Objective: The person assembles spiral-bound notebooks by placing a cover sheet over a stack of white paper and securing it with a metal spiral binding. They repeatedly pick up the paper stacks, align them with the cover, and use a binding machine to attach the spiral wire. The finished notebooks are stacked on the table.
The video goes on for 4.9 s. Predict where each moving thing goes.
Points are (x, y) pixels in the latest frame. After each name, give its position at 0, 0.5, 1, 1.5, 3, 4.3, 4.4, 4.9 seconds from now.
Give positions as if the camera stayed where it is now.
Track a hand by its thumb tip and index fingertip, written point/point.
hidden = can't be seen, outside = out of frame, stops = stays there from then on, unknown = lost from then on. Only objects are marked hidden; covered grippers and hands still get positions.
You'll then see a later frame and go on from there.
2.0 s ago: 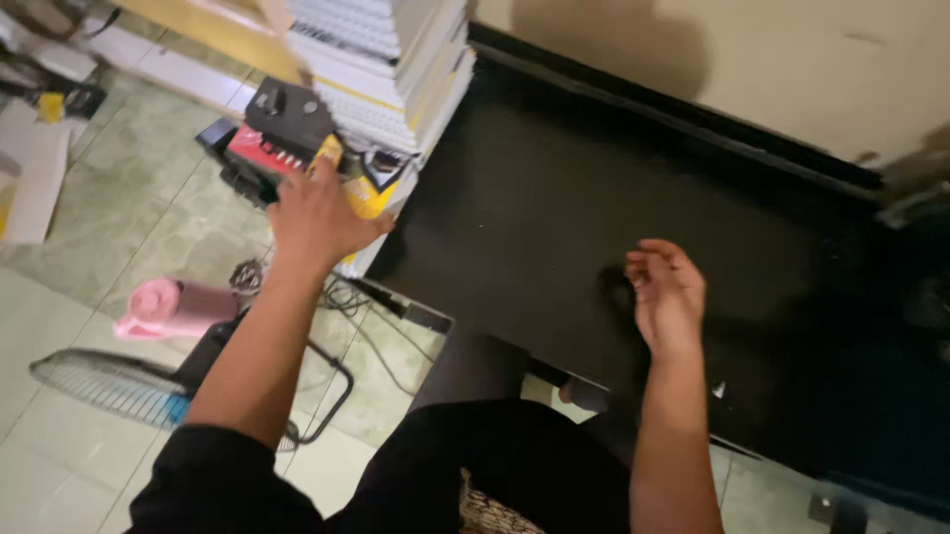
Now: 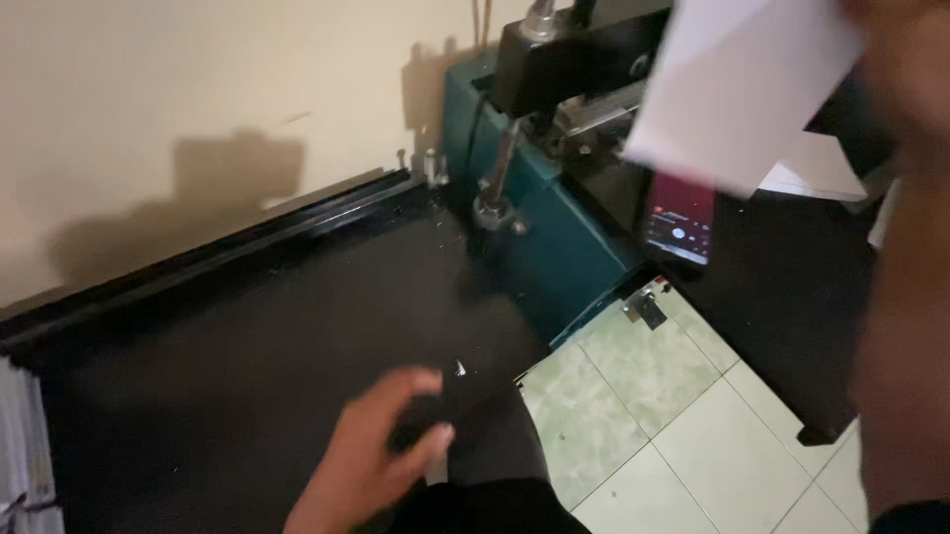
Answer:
spiral notebook with yellow cover and white pages: hidden (334, 369) (315, 415) (316, 404) (314, 408) (312, 396) (314, 391) (320, 366)
left hand: (446, 444)/(443, 394) (277, 372)/(290, 349) (288, 359)/(298, 354) (280, 360)/(292, 354) (304, 346)/(313, 344) (288, 348)/(294, 346) (289, 338)/(295, 339) (256, 354)/(260, 344)

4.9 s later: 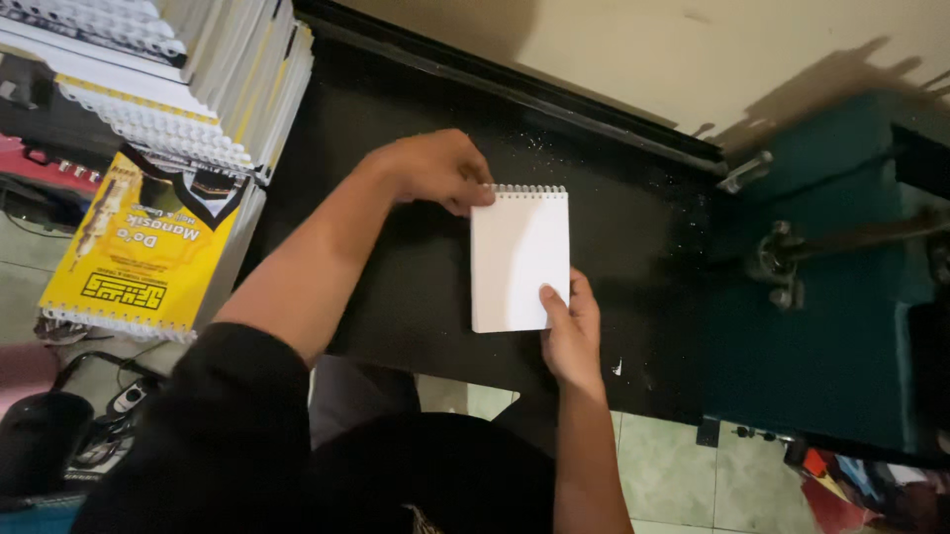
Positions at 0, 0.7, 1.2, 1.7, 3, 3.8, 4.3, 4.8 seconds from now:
spiral notebook with yellow cover and white pages: (520, 260) (523, 201) (531, 163) (529, 167) (620, 353) (607, 383) (609, 418) (571, 316)
left hand: (497, 209)/(493, 199) (491, 264)/(496, 221) (496, 219)/(506, 183) (492, 228)/(501, 187) (503, 431)/(611, 405) (515, 347)/(550, 313) (602, 404)/(625, 361) (575, 331)/(603, 295)
right hand: (550, 295)/(551, 271) (533, 273)/(552, 230) (535, 230)/(547, 202) (533, 235)/(545, 206) (615, 400)/(613, 308) (598, 423)/(577, 326) (615, 459)/(568, 358) (598, 370)/(628, 326)

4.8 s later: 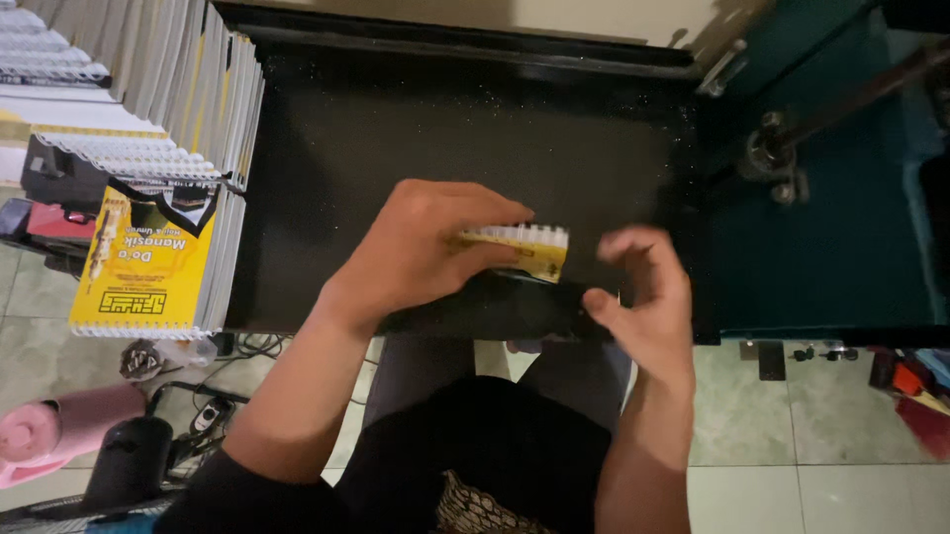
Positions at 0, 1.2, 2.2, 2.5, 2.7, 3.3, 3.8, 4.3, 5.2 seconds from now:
spiral notebook with yellow cover and white pages: (517, 251) (488, 245) (107, 284) (135, 268) (142, 265) (152, 253) (158, 249) (128, 262) (128, 262)
left hand: (526, 265)/(542, 222) (471, 228)/(445, 191) (182, 277)/(91, 276) (213, 258)/(94, 228) (217, 260)/(104, 229) (225, 262)/(110, 225) (244, 260)/(120, 230) (386, 344)/(342, 295) outside
right hand: (577, 306)/(601, 257) (520, 280)/(526, 255) (506, 228)/(489, 216) (502, 238)/(488, 226) (503, 241)/(487, 227) (498, 242)/(483, 229) (501, 232)/(488, 220) (813, 368)/(822, 315) outside

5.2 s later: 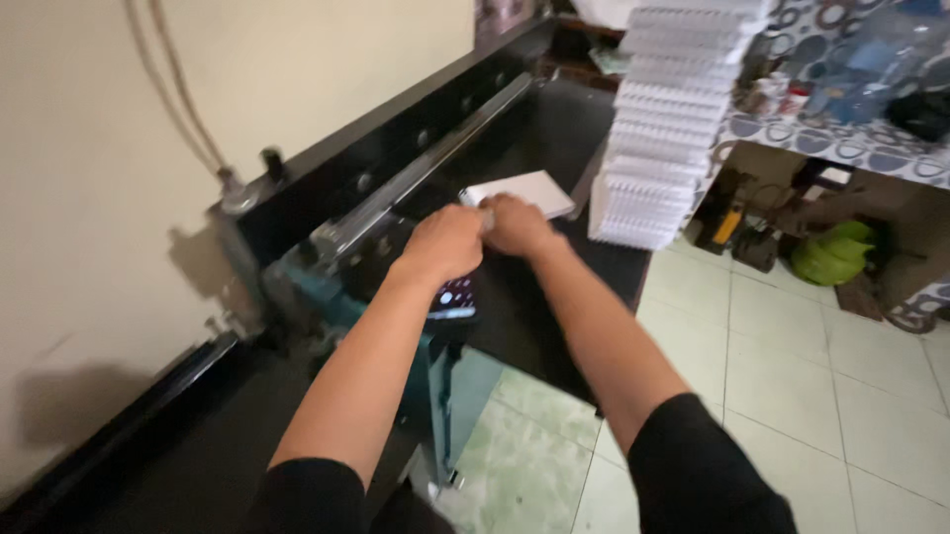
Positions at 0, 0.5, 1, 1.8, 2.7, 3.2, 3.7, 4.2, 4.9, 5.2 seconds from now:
spiral notebook with yellow cover and white pages: (520, 199) (523, 197) (517, 181) (267, 532) outside outside outside outside outside outside
left hand: (474, 243)/(476, 248) (472, 232)/(475, 238) (428, 232)/(430, 230) (181, 514)/(210, 501) outside outside outside outside outside outside
right hand: (472, 240)/(474, 206) (493, 231)/(496, 230) (526, 201)/(528, 192) (278, 510)/(268, 441) outside outside outside outside outside outside

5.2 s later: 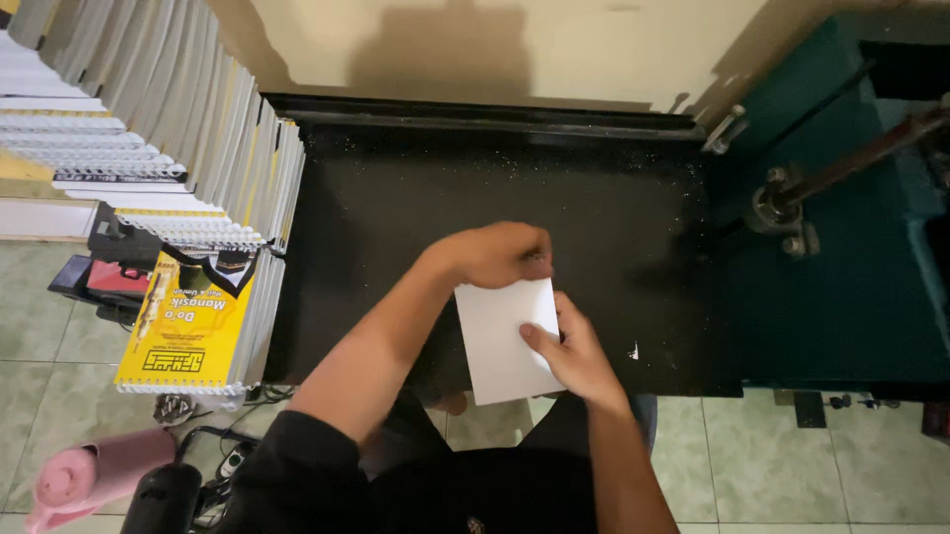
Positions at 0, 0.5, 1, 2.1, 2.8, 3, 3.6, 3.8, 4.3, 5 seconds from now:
spiral notebook with yellow cover and white pages: (509, 337) (512, 328) (502, 246) (504, 185) (504, 185) (503, 186) (554, 229) (601, 261) (608, 277) (609, 285)
left hand: (552, 276)/(548, 279) (504, 292)/(514, 275) (485, 281)/(454, 215) (491, 242)/(490, 207) (491, 244)/(487, 206) (500, 254)/(471, 180) (532, 315)/(560, 259) (549, 335)/(608, 310) (549, 350)/(580, 332) (559, 196)/(565, 183)
right hand: (525, 338)/(527, 315) (533, 331)/(533, 315) (534, 273)/(576, 221) (529, 245)/(533, 216) (525, 242)/(533, 218) (524, 251)/(555, 196) (591, 281)/(583, 230) (618, 301)/(592, 256) (607, 315)/(588, 251) (637, 314)/(579, 250)

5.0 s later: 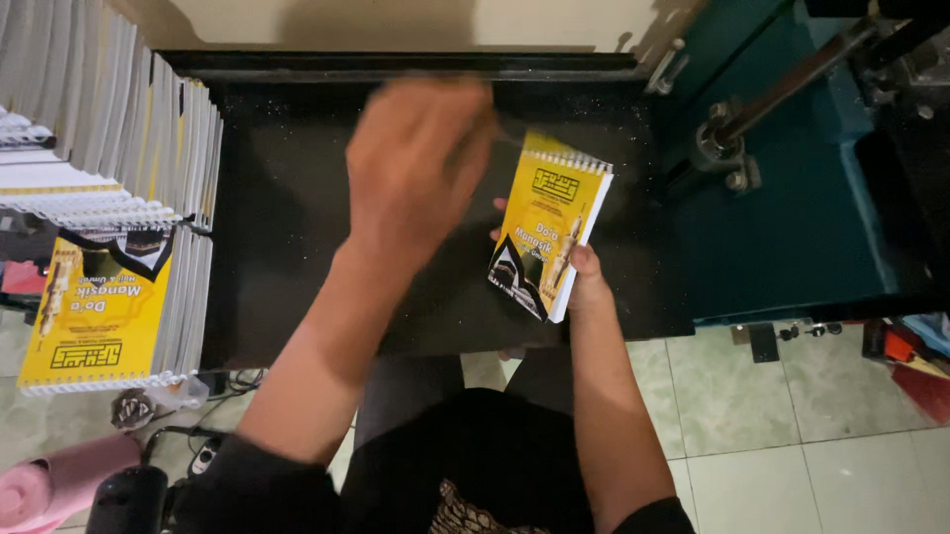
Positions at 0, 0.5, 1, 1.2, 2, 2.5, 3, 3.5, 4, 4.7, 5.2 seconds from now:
spiral notebook with yellow cover and white pages: (551, 230) (550, 236) (504, 231) (503, 256) (519, 232) (434, 245) (356, 324) (429, 278) (429, 278) stops
left hand: (486, 133)/(488, 116) (547, 194)/(555, 170) (516, 234)/(510, 181) (515, 255)/(502, 180) (514, 234)/(508, 216) (387, 242)/(364, 210) (369, 442)/(318, 411) (241, 411)/(157, 392) (232, 416)/(115, 412) (245, 416)/(109, 420) (212, 443)/(89, 433)
right hand: (584, 259)/(525, 201) (585, 262)/(553, 219) (573, 269)/(581, 222) (519, 266)/(539, 201) (538, 228)/(546, 213) (470, 267)/(470, 236) (407, 341)/(401, 297) (454, 311)/(455, 278) stops

